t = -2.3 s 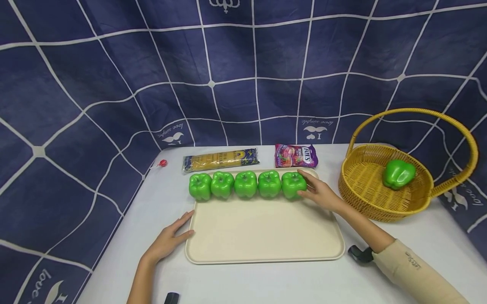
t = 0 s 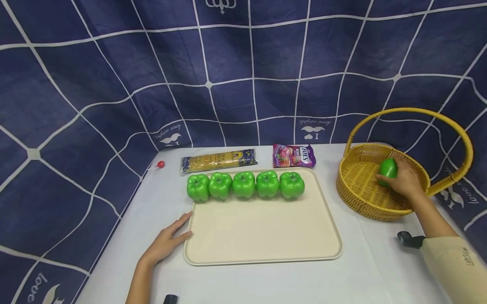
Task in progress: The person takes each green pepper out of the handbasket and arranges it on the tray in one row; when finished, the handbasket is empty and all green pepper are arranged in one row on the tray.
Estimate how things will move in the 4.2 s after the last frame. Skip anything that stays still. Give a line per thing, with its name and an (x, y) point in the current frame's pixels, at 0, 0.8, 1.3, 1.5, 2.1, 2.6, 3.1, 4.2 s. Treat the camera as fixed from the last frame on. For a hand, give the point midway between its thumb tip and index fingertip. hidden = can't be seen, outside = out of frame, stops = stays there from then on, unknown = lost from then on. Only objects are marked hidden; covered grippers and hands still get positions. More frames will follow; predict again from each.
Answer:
green bell pepper: (389, 171) (372, 178) (373, 176) (370, 172) (351, 170) (330, 179) (320, 186) hidden
right hand: (389, 165) (369, 173) (372, 172) (374, 172) (356, 171) (331, 180) (321, 184) unknown

